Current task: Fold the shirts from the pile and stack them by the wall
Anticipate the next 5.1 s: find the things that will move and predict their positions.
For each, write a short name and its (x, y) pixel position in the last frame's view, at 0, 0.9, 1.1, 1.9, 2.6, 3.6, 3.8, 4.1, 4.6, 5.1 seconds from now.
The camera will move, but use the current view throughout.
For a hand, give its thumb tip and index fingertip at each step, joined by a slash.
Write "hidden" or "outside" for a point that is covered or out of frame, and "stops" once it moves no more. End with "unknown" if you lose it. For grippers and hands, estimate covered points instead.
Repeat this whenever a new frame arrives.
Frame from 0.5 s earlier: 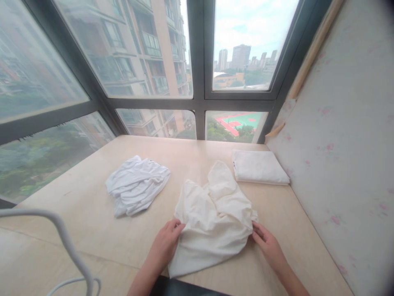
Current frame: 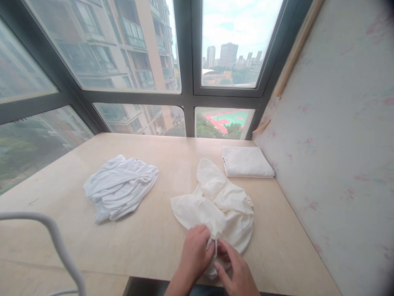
cream T-shirt with chest lettering: (217, 212) (220, 219) (217, 219) (223, 213) (225, 210) (226, 218) (228, 213) (222, 212) (225, 212) (226, 215)
left hand: (211, 240)/(209, 246) (206, 241)/(208, 239) (209, 242)/(212, 238) (191, 236)/(199, 223) (195, 231)/(201, 227) (194, 238)/(192, 241) (199, 232)/(200, 238) (193, 226)/(197, 228) (189, 221)/(192, 222) (178, 241)/(183, 242)
right hand: (221, 261)/(219, 241) (239, 235)/(236, 230) (236, 243)/(234, 232) (269, 239)/(261, 224) (275, 226)/(271, 221) (266, 234)/(260, 234) (263, 215)/(252, 211) (250, 231)/(245, 209) (265, 222)/(259, 226) (294, 234)/(282, 227)

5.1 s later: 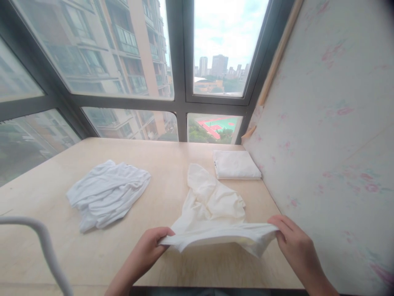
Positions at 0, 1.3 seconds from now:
cream T-shirt with chest lettering: (215, 215) (187, 169)
left hand: (168, 245)/(174, 246) (117, 60)/(114, 71)
right hand: (276, 229)/(266, 224) (264, 61)/(254, 61)

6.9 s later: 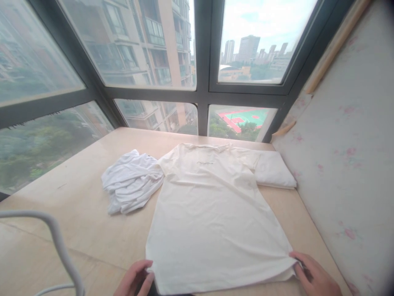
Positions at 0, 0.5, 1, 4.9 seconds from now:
cream T-shirt with chest lettering: (212, 214) (211, 212) (207, 204) (206, 187)
right hand: (297, 264)/(291, 257) (305, 272)/(292, 259) (266, 241)/(264, 231) (188, 152)/(187, 151)

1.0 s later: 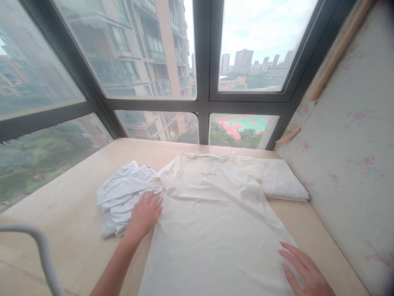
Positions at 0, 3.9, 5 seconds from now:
cream T-shirt with chest lettering: (212, 222) (210, 201) (209, 203)
left hand: (157, 207)/(159, 197) (156, 172)/(151, 165) (165, 185)/(172, 179)
right hand: (285, 270)/(281, 256) (190, 162)/(189, 161) (183, 161)/(180, 158)

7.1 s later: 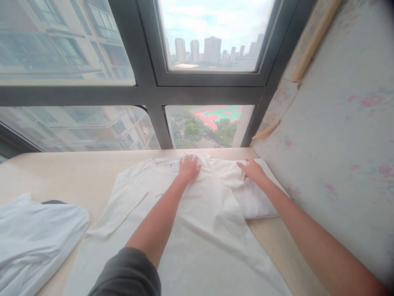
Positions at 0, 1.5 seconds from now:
left hand: (200, 166)/(200, 161) (214, 157)/(212, 160)
right hand: (238, 165)/(244, 162) (230, 188)/(226, 184)

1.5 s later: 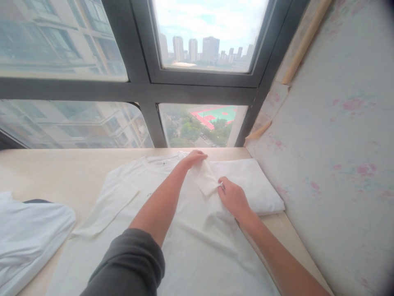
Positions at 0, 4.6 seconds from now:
cream T-shirt with chest lettering: (182, 234) outside
right hand: (222, 187)/(218, 183) outside

